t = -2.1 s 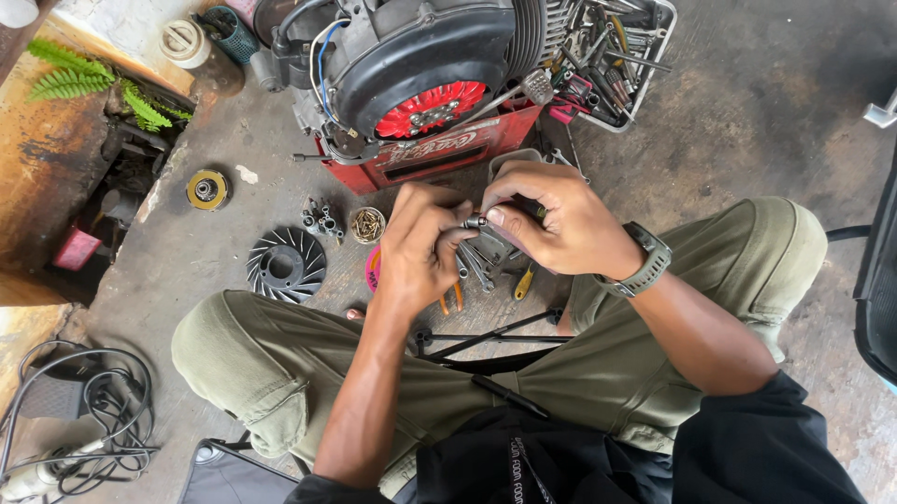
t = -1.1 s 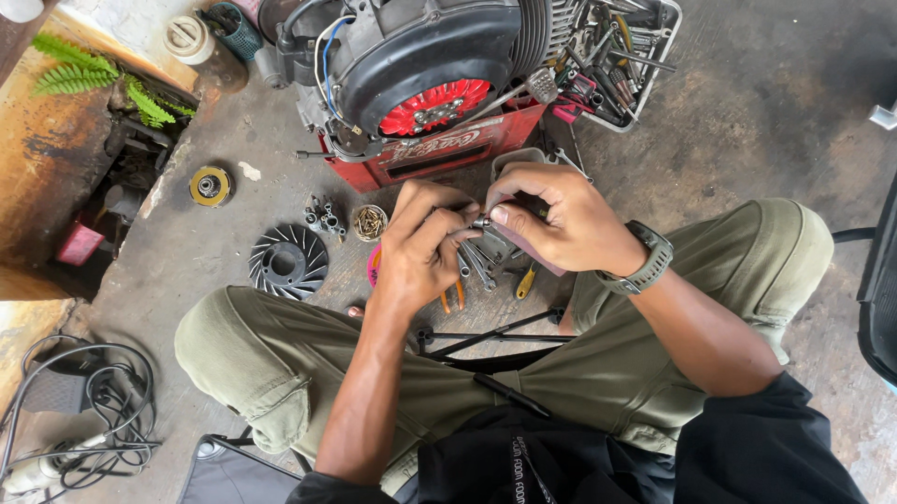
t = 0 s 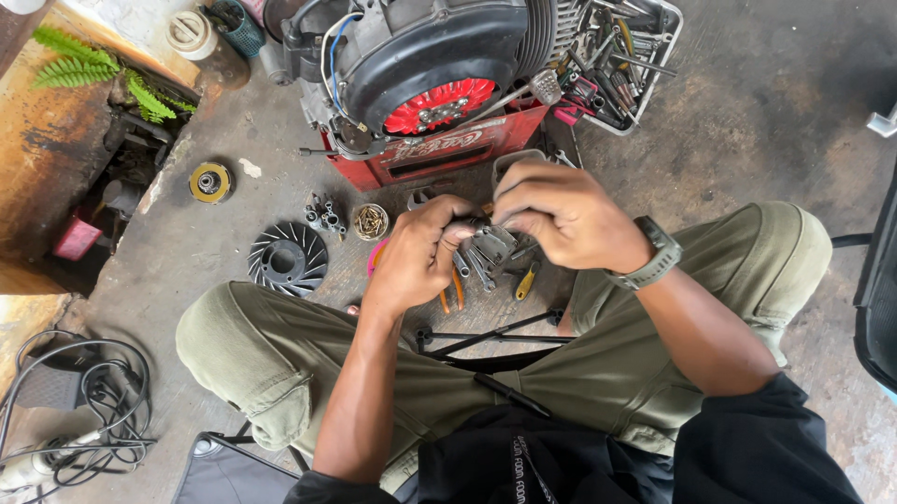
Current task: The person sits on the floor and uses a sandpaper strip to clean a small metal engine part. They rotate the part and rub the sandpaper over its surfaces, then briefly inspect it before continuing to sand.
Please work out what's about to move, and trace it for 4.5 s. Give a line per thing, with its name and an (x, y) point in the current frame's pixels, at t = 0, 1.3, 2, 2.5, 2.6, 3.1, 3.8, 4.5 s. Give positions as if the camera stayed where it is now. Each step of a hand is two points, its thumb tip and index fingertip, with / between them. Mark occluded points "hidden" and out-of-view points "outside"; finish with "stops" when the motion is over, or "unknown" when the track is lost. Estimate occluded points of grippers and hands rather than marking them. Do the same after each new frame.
white and metal spark plug: (472, 224) (474, 207) (431, 214) (447, 216) (449, 215) (450, 224) (451, 223) (457, 222)
reddish sandpaper strip: (505, 224) (534, 217) (498, 155) (521, 180) (521, 188) (508, 186) (504, 214) (520, 197)
left hand: (474, 223)/(480, 220) (464, 208)/(476, 192) (468, 218)/(445, 193) (480, 227)/(462, 196) (464, 217)/(465, 194) (466, 230)/(454, 206) (460, 226)/(450, 202) (479, 222)/(471, 201)
right hand: (501, 212)/(489, 225) (505, 185)/(496, 180) (492, 216)/(500, 201) (527, 171)/(514, 163) (519, 185)/(516, 181) (512, 201)/(491, 214) (499, 200)/(528, 179) (495, 199)/(495, 201)

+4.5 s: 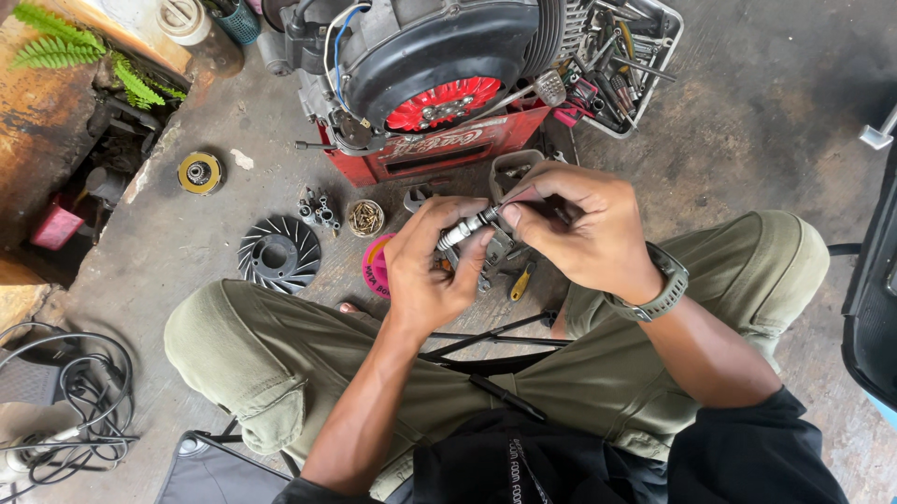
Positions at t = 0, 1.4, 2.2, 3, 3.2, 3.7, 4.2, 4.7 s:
reddish sandpaper strip: (533, 204) (535, 199) (546, 239) (559, 234) (552, 230) (534, 203) stops
right hand: (506, 206)/(507, 208) (514, 211)/(510, 209) (520, 213)/(515, 217) (532, 199)/(524, 194) (528, 208)/(521, 194) (509, 207)/(507, 197) (525, 202)/(503, 170) (525, 201)/(517, 202)

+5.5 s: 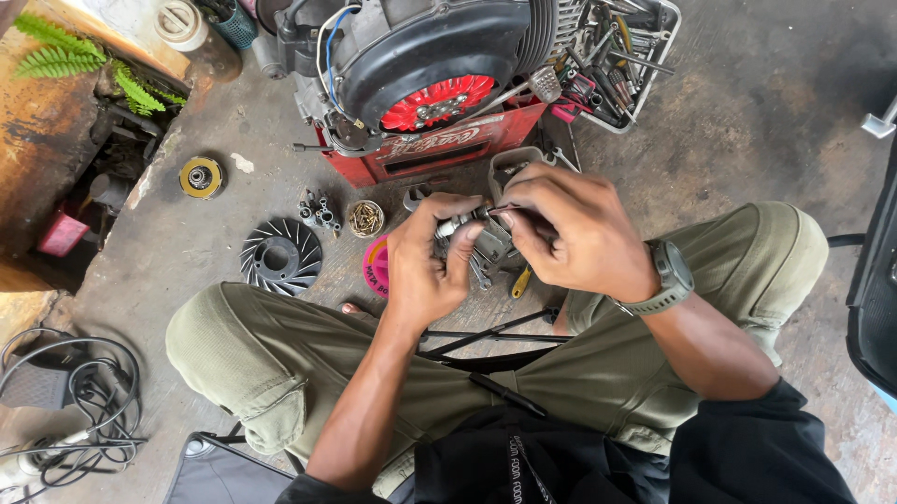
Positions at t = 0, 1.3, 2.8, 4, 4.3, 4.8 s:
left hand: (476, 224)/(477, 205) (481, 224)/(484, 210) (473, 216)/(481, 206) (432, 199)/(474, 216) (447, 204)/(474, 224) (468, 208)/(472, 198)
right hand: (511, 206)/(504, 211) (512, 203)/(507, 210) (511, 210)/(506, 214) (508, 201)/(498, 202) (507, 201)/(500, 201) (526, 187)/(514, 186)

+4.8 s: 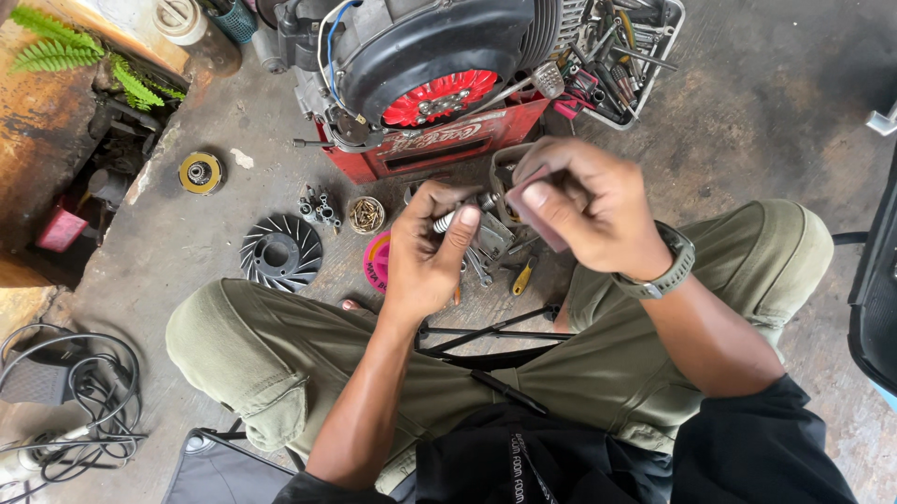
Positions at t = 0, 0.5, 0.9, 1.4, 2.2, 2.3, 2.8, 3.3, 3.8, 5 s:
white and metal spark plug: (460, 211) (439, 187) (457, 189) (467, 191) (462, 182) (458, 181) (434, 187) (441, 186) (431, 187) (453, 201)
reddish sandpaper strip: (534, 207) (521, 201) (524, 191) (510, 203) (501, 192) (501, 189) (490, 174) (466, 186) (448, 181) (507, 205)
left hand: (471, 205)/(475, 195) (455, 204)/(443, 186) (457, 208)/(468, 172) (481, 225)/(477, 182) (468, 208)/(468, 170) (462, 207)/(462, 170) (454, 197)/(426, 187) (460, 196)/(434, 191) (445, 201)/(429, 206) (449, 213)/(451, 206)
right hand: (532, 184)/(520, 183) (505, 202)/(496, 189) (527, 180)/(520, 173) (511, 195)/(507, 193) (520, 174)/(508, 161) (523, 172)/(514, 157) (513, 181)/(498, 161) (476, 196)/(462, 176) (464, 224)/(455, 209) (515, 202)/(508, 186)

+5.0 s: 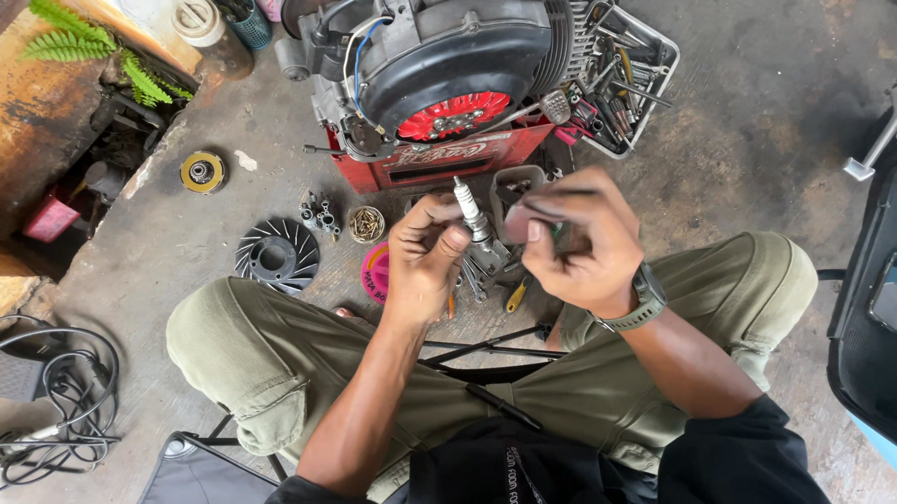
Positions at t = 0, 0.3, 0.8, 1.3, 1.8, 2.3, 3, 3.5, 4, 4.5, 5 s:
reddish sandpaper strip: (528, 217) (493, 242) (496, 227) (484, 211) (483, 201) (480, 195) (487, 190) (489, 214) (486, 210) stops
left hand: (467, 223)/(468, 216) (465, 222)/(466, 214) (471, 228)/(459, 222) (477, 219)/(461, 218) (477, 212)/(462, 214) stops
right hand: (536, 215)/(530, 199) (495, 243)/(481, 240) (500, 223)/(488, 218) (494, 218)/(480, 201) (497, 209)/(481, 204) (496, 211)/(482, 213) (497, 206)/(486, 211) (499, 209)/(483, 207) (493, 210)/(480, 205) (495, 211)/(481, 213) (496, 209)/(479, 216)

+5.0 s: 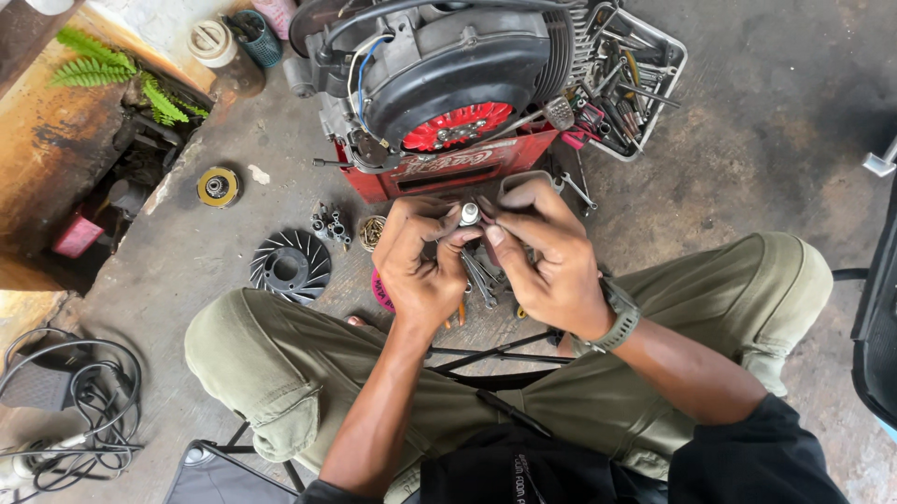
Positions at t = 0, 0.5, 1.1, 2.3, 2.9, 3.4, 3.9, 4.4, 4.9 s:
white and metal spark plug: (469, 214) (474, 216) (468, 213) (474, 216) (469, 214) (451, 202) (452, 213) (457, 212) (463, 204)
reddish sandpaper strip: (488, 218) (490, 215) (480, 204) (488, 221) (485, 222) (479, 232) (501, 234) (512, 219) (491, 221)
left hand: (473, 221)/(463, 225) (477, 220)/(467, 225) (470, 217)/(461, 222) (475, 219)/(469, 224) (474, 220)/(462, 222) (458, 211)/(444, 214) (443, 226)/(448, 213) (449, 231)/(454, 216) (474, 219)/(456, 200)
right hand: (495, 221)/(479, 228) (501, 221)/(485, 228) (489, 217)/(476, 221) (497, 219)/(482, 214) (492, 219)/(479, 217) (489, 239)/(474, 230) (514, 235)/(469, 228) (529, 202)/(527, 174) (492, 223)/(494, 206)

